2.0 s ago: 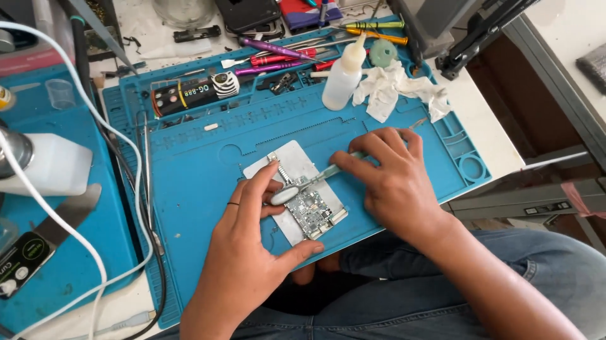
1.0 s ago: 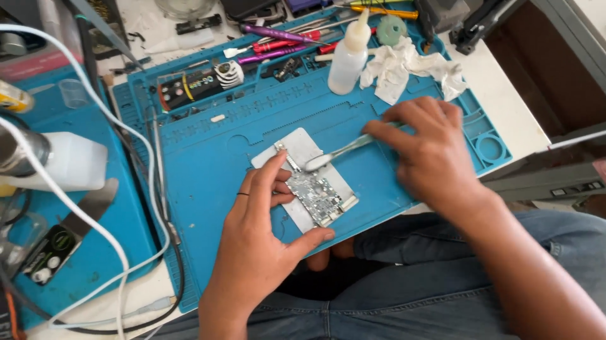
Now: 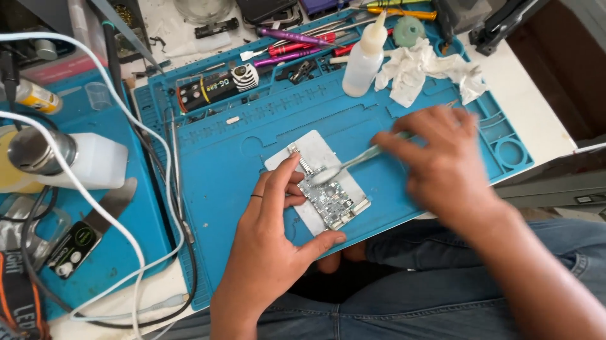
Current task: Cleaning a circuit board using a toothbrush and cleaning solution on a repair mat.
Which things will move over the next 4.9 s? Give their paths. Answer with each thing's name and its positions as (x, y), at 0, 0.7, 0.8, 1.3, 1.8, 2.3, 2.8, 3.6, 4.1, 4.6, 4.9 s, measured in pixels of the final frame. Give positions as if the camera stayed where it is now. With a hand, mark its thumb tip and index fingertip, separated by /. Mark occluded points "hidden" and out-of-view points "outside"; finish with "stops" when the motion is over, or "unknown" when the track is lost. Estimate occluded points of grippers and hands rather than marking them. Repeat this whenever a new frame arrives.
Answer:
green and white toothbrush: (371, 152) (372, 167) (388, 154) (389, 161) (394, 161) (399, 163) (396, 167) (380, 169) (374, 168) (363, 176) (369, 156)
left hand: (343, 234)/(297, 155) (341, 234)/(300, 158) (341, 234)/(299, 155) (342, 234)/(305, 160) (342, 236)/(311, 163) (342, 235)/(308, 168) stops
right hand: (422, 158)/(377, 137) (421, 177)/(375, 152) (440, 148)/(393, 137) (443, 163)/(394, 146) (453, 170)/(400, 146) (457, 173)/(406, 146) (453, 176)/(402, 153) (430, 185)/(387, 154) (423, 182)/(380, 154) (419, 188)/(367, 161) (416, 169)/(379, 141)

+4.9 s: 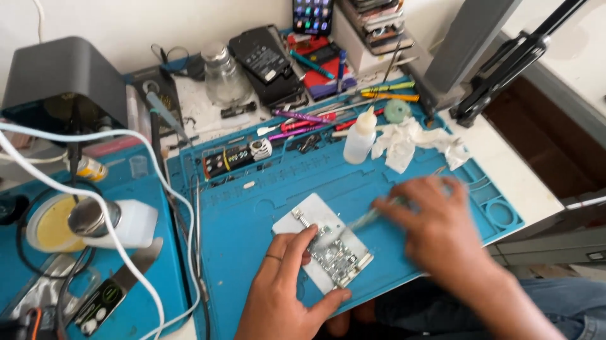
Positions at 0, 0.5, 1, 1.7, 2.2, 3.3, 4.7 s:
green and white toothbrush: (370, 216) (358, 228) (354, 236) (362, 229) (372, 215) (407, 226) (364, 221)
left hand: (347, 291)/(319, 228) (350, 293)/(311, 223) (349, 292)/(313, 225) (349, 294)/(313, 225) (347, 293)/(311, 223) (347, 300)/(318, 233) (353, 306)/(294, 217)
right hand: (414, 228)/(377, 203) (401, 233)/(362, 216) (400, 242)/(359, 223) (409, 240)/(368, 215) (416, 229)/(379, 204) (435, 216)/(410, 211) (414, 221)/(361, 207)

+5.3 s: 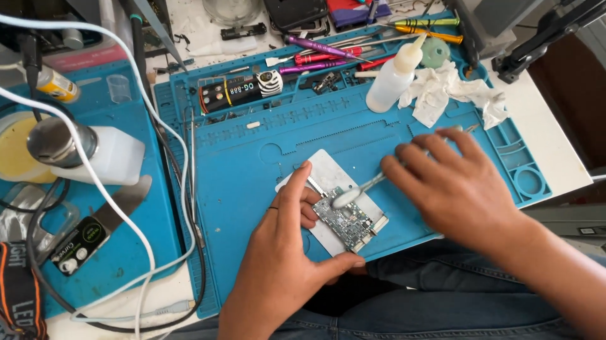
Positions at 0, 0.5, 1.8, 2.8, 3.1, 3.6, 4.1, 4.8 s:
green and white toothbrush: (382, 177) (371, 182) (379, 162) (373, 166) (376, 163) (380, 160) (376, 161) (363, 179)
right hand: (404, 168)/(391, 162) (419, 169)/(370, 165) (431, 159)/(378, 150) (426, 165)/(376, 151) (422, 163)/(377, 148) (427, 160)/(382, 145) (418, 156)/(379, 148) (415, 175)/(364, 163)

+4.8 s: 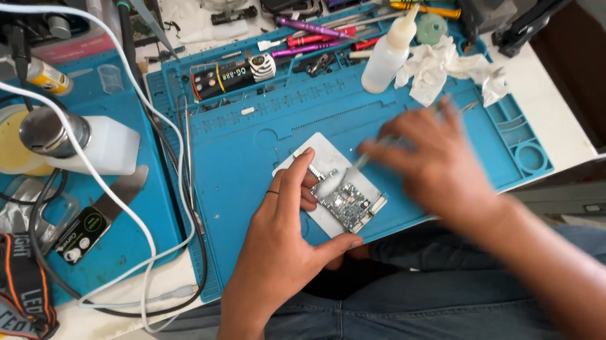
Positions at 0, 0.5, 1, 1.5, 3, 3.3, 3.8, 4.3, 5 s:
green and white toothbrush: (363, 161) (354, 173) (350, 180) (353, 190) (380, 205) (381, 200) (375, 205) (366, 204) (371, 168)
left hand: (359, 240)/(313, 154) (361, 240)/(315, 154) (360, 241)/(313, 156) (362, 240)/(316, 155) (361, 242)/(326, 158) stops
right hand: (416, 155)/(363, 143) (391, 166)/(356, 156) (393, 172)/(352, 161) (391, 170)/(356, 173) (419, 193)/(376, 187) (433, 200)/(381, 183) (422, 197)/(373, 187) (400, 189)/(368, 187) (426, 165)/(373, 153)

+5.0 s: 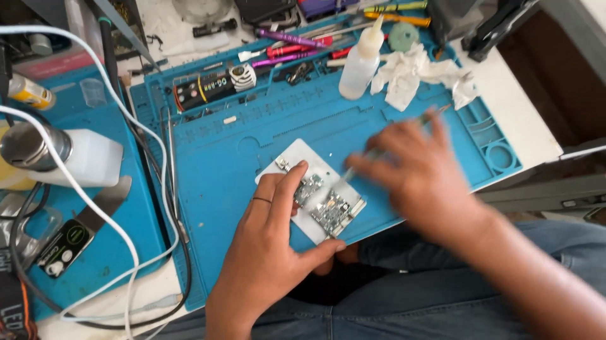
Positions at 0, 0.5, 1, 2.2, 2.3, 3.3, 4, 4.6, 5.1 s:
green and white toothbrush: (349, 174) (347, 172) (349, 159) (347, 162) (350, 162) (369, 168) (351, 203) (376, 176) (424, 151)
right hand: (402, 169)/(350, 159) (392, 169)/(347, 156) (399, 163)/(352, 143) (396, 168)/(348, 148) (399, 164)/(352, 146) (414, 167)/(368, 156) (398, 198)/(350, 186) (426, 171)/(377, 159) (470, 145)/(421, 136)

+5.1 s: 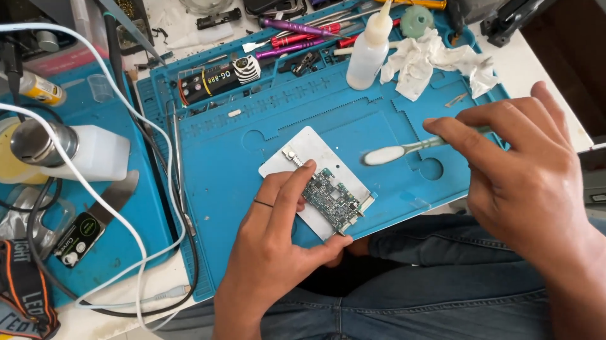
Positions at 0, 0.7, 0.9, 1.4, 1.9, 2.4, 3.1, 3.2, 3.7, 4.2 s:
green and white toothbrush: (434, 143) (376, 194) (373, 201) (391, 181) (366, 203) (368, 200) (372, 196) (358, 218) (356, 219) (353, 222)
small circuit board: (331, 199) (329, 198) (329, 199) (330, 197) (323, 191) stops
left hand: (346, 238)/(315, 170) (346, 238)/(305, 158) (346, 237)/(304, 158) (348, 238)/(305, 158) (347, 227)/(290, 144) (359, 228)/(311, 130) (357, 229)/(306, 134) (354, 229)/(309, 135) (361, 255)/(295, 127) (272, 198)/(281, 125)
right hand: (485, 135)/(431, 126) (432, 215)/(382, 185) (426, 235)/(373, 198) (431, 209)/(397, 170) (393, 234)/(376, 196) (397, 229)/(377, 194) (397, 227)/(381, 191) (386, 253)/(367, 211) stops

